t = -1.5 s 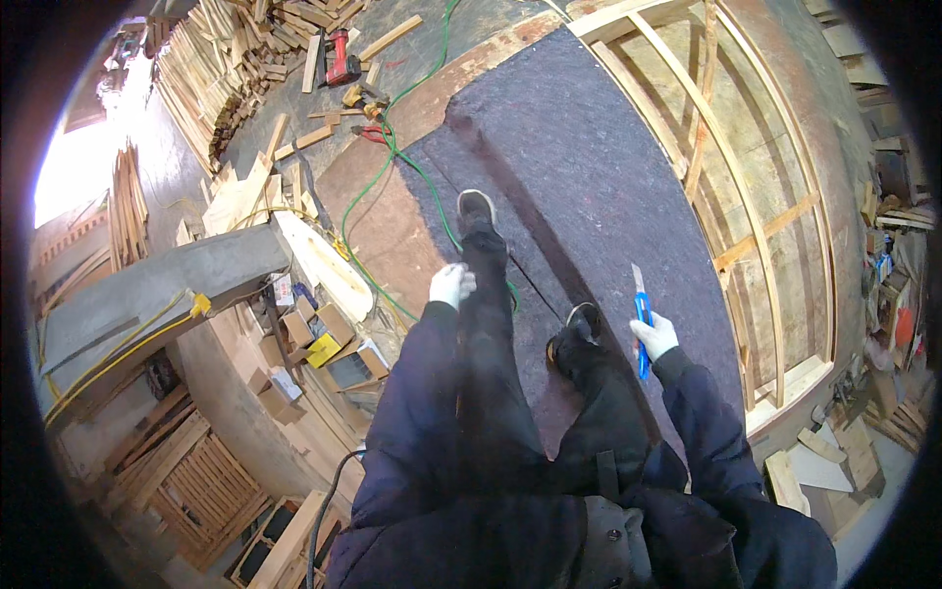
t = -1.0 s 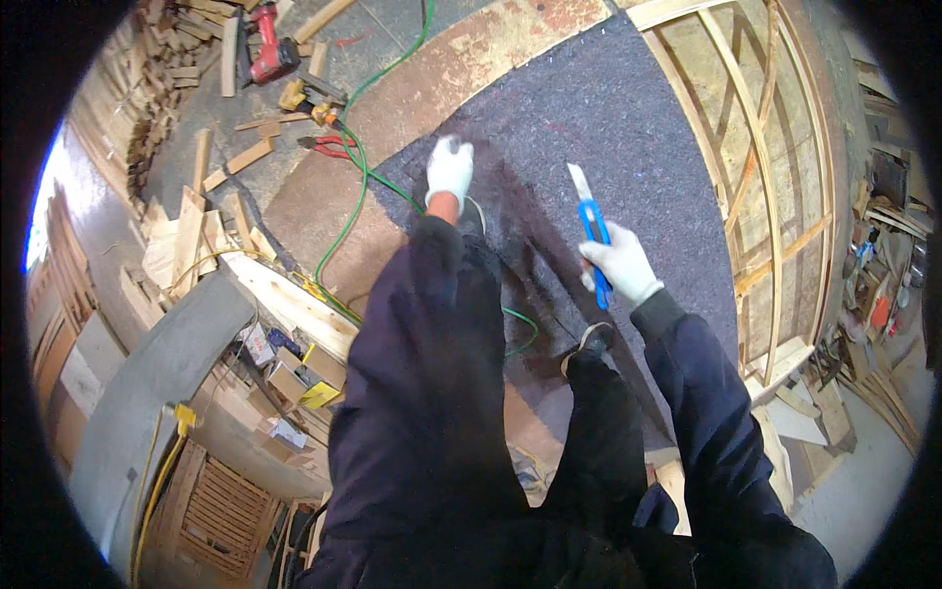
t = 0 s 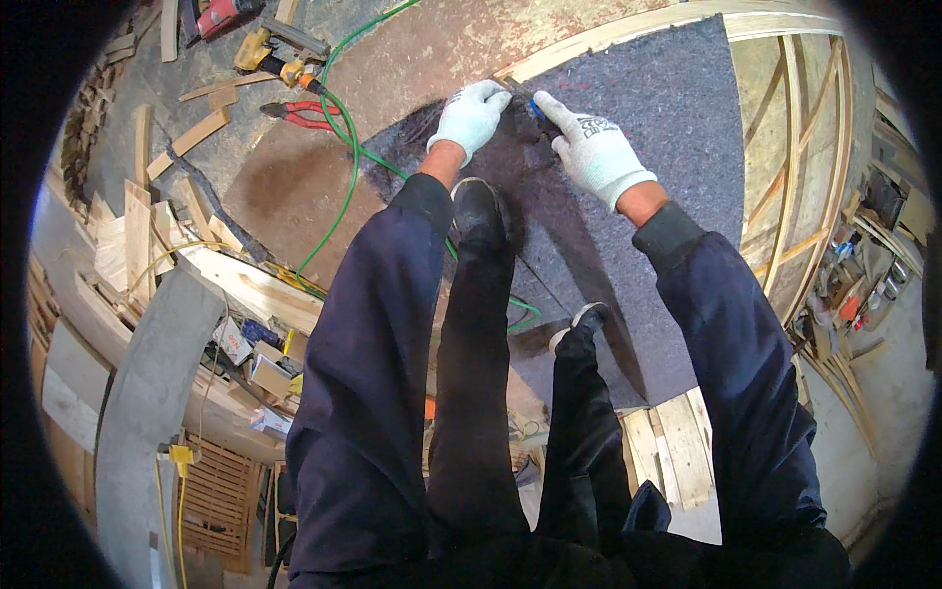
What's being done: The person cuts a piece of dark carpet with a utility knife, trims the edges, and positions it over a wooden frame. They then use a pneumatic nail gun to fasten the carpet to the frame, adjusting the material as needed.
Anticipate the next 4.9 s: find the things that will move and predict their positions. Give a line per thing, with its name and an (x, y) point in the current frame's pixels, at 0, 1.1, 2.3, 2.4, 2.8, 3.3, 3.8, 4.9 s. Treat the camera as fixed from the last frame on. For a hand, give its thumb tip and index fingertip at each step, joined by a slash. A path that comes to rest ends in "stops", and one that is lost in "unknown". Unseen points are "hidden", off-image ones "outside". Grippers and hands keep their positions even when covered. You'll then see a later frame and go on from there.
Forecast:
blue utility knife: (536, 110) (526, 107) (537, 115) (535, 116) (531, 121) (554, 130) (546, 120) (549, 131)
dark grey felt carpet: (567, 218) (569, 229) (583, 228) stops
left hand: (508, 95)/(501, 95) (506, 92)/(501, 96) (502, 118)/(500, 119) (510, 124)/(504, 121) (529, 127)/(521, 119) (520, 128)/(510, 119) (512, 134)/(510, 120) (513, 150)/(512, 131)
right hand: (559, 138)/(538, 94) (551, 139)/(529, 107) (570, 153)/(546, 120) (571, 154)/(545, 120) (572, 156)/(539, 119) (585, 166)/(560, 128) (575, 147)/(548, 119) (579, 153)/(554, 125)

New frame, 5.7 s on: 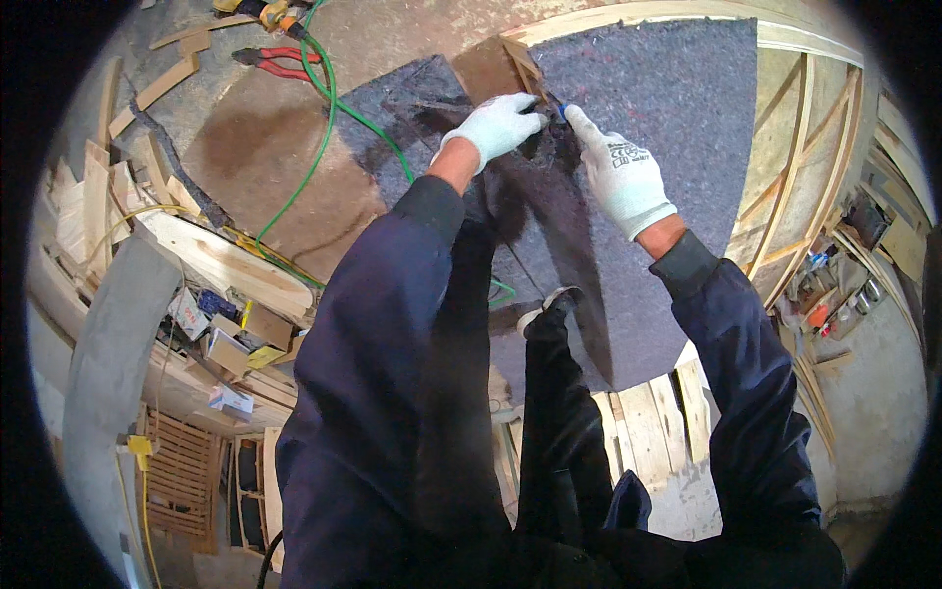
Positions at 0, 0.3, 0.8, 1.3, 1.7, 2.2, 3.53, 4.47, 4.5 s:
blue utility knife: (562, 110) (554, 107) (584, 202) (583, 197) (600, 270) (599, 270) (611, 341) stops
dark grey felt carpet: (567, 214) (566, 215) (582, 227) (578, 243) (603, 244) (602, 246) (600, 339) stops
left hand: (550, 118)/(531, 101) (547, 122)/(527, 114) (495, 227)/(487, 209) (553, 198)/(542, 179) (469, 253)/(469, 245) (562, 259)/(561, 245) (543, 310)/(546, 304) (581, 336)/(581, 331) (581, 335)/(581, 331)
right hand: (597, 151)/(572, 111) (584, 142)/(562, 105) (606, 237)/(591, 202) (601, 233)/(591, 199) (616, 301)/(606, 270) (612, 292)/(605, 269) (620, 352)/(614, 337) stops

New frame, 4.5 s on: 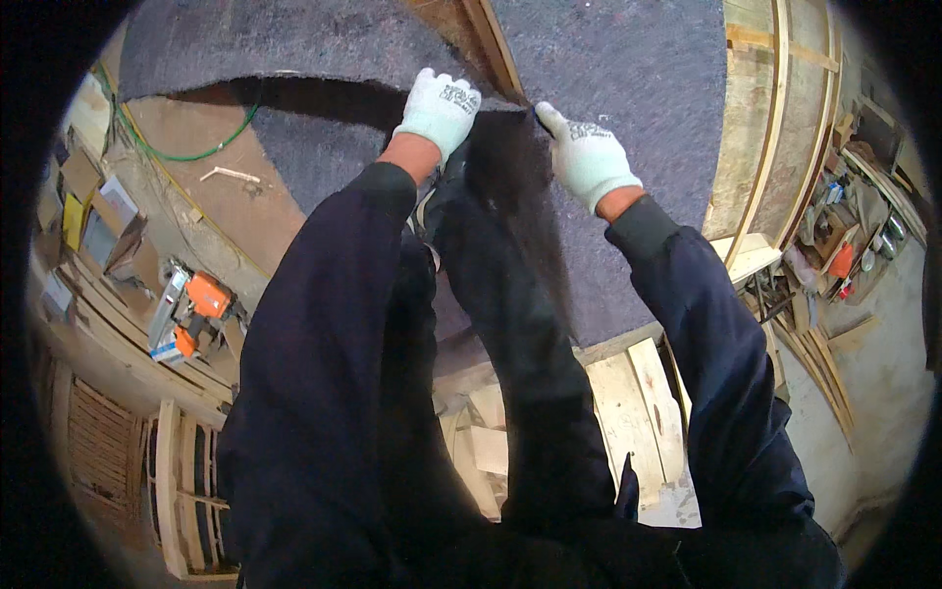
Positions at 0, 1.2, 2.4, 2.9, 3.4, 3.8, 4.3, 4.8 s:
blue utility knife: (536, 113) (564, 139) (567, 121) (543, 125) (549, 124) (543, 128) (546, 137) (565, 191)
dark grey felt carpet: (527, 135) (537, 143) (536, 141) (533, 142) (532, 141) (529, 147) (530, 148) (530, 177)
left hand: (461, 107)/(463, 105) (513, 124)/(502, 119) (512, 124)/(503, 118) (508, 125)/(500, 119) (507, 126)/(500, 120) (499, 124)/(498, 117) (487, 134)/(489, 126) (461, 158)/(458, 151)
right hand: (564, 140)/(543, 110) (587, 172)/(572, 131) (602, 151)/(575, 115) (579, 154)/(551, 119) (582, 155)/(558, 120) (570, 152)/(550, 119) (573, 165)/(553, 131) (586, 223)/(573, 184)

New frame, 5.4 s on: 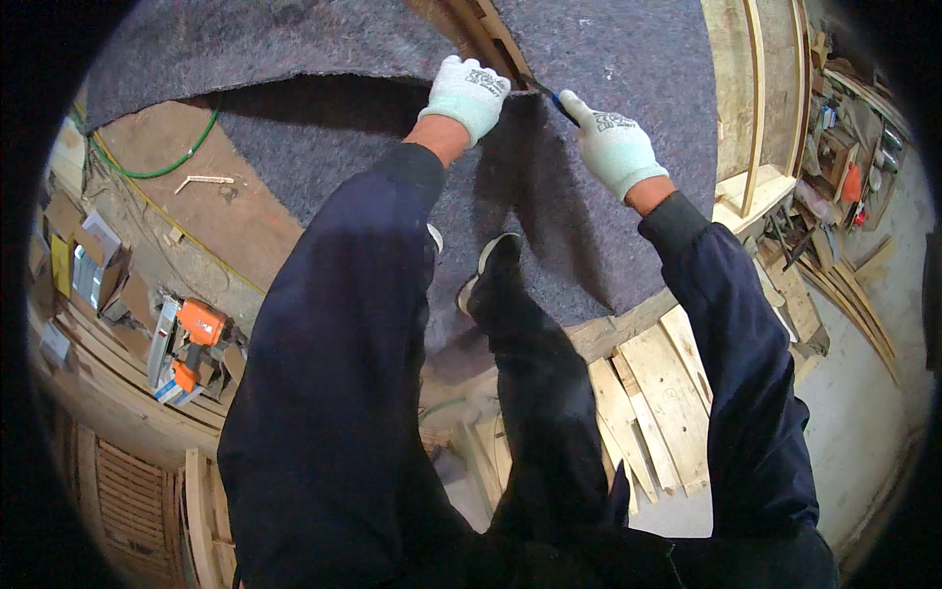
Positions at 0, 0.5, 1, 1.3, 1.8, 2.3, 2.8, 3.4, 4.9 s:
blue utility knife: (558, 103) (553, 107) (555, 110) (550, 104) (582, 140) (616, 154) (595, 145) (556, 122) (594, 203)
dark grey felt carpet: (518, 115) (525, 122) (520, 126) (519, 126) (525, 129) (549, 137) (549, 144) (545, 151) (562, 205)
left hand: (488, 97)/(492, 92) (486, 99)/(490, 93) (483, 107)/(488, 101) (482, 114)/(485, 109) (486, 132)/(480, 120) (549, 125)/(529, 103) (542, 124)/(530, 112) (543, 126)/(531, 116) (539, 207)/(530, 191)
right hand: (588, 131)/(566, 96) (580, 131)/(562, 99) (586, 143)/(566, 105) (584, 135)/(561, 100) (609, 163)/(588, 129) (626, 182)/(627, 141) (616, 172)/(601, 134) (589, 145)/(571, 118) (618, 230)/(604, 198)

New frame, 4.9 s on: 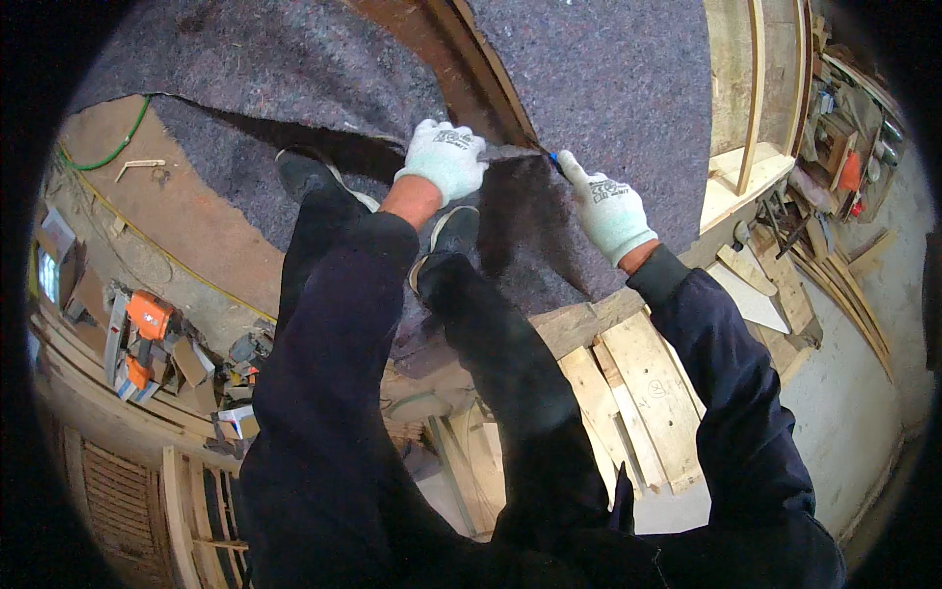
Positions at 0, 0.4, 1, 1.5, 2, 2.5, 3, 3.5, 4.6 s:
blue utility knife: (555, 161) (550, 156) (547, 159) (572, 189) (583, 202) (565, 184) (568, 193) (571, 204) (579, 216)
dark grey felt carpet: (515, 165) (536, 172) (527, 181) (545, 188) (533, 194) (534, 200) (539, 202) (534, 215) (542, 217)
left hand: (485, 167)/(475, 149) (514, 163)/(508, 160) (500, 174)/(498, 168) (541, 184)/(523, 154) (535, 176)/(521, 156) (535, 179)/(520, 163) (532, 189)/(521, 175) (522, 210)/(513, 196) (534, 198)/(528, 184)
right hand: (587, 194)/(568, 154) (580, 188)/(564, 151) (577, 191)/(560, 158) (591, 216)/(579, 181) (606, 223)/(591, 195) (590, 206)/(575, 180) (591, 216)/(576, 187) (596, 225)/(578, 194) (598, 234)/(586, 208)

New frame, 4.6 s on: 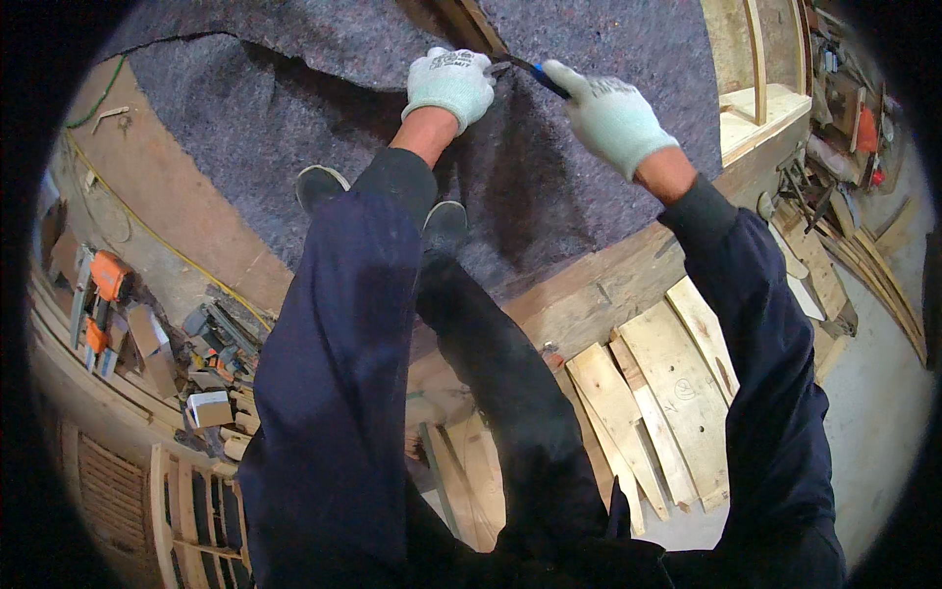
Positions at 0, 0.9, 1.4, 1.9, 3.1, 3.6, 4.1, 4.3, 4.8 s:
blue utility knife: (542, 75) (590, 127) (559, 102) (570, 116) (567, 133) (594, 182) (591, 179) (579, 172) (583, 185)
dark grey felt carpet: (503, 106) (519, 116) (526, 126) (526, 122) (543, 142) (533, 175) (564, 182) (564, 183) (562, 191)
left hand: (486, 77)/(480, 67) (500, 113)/(484, 96) (520, 105)/(504, 89) (509, 108)/(501, 100) (526, 135)/(515, 128) (510, 178)/(497, 158) (556, 175)/(540, 166) (555, 176)/(539, 170) (541, 189)/(537, 182)
right hand: (573, 95)/(550, 66) (619, 160)/(603, 116) (586, 120)/(564, 86) (601, 145)/(582, 107) (594, 153)/(575, 124) (615, 207)/(604, 169) (609, 205)/(599, 170) (601, 197)/(590, 167) (607, 211)/(593, 181)

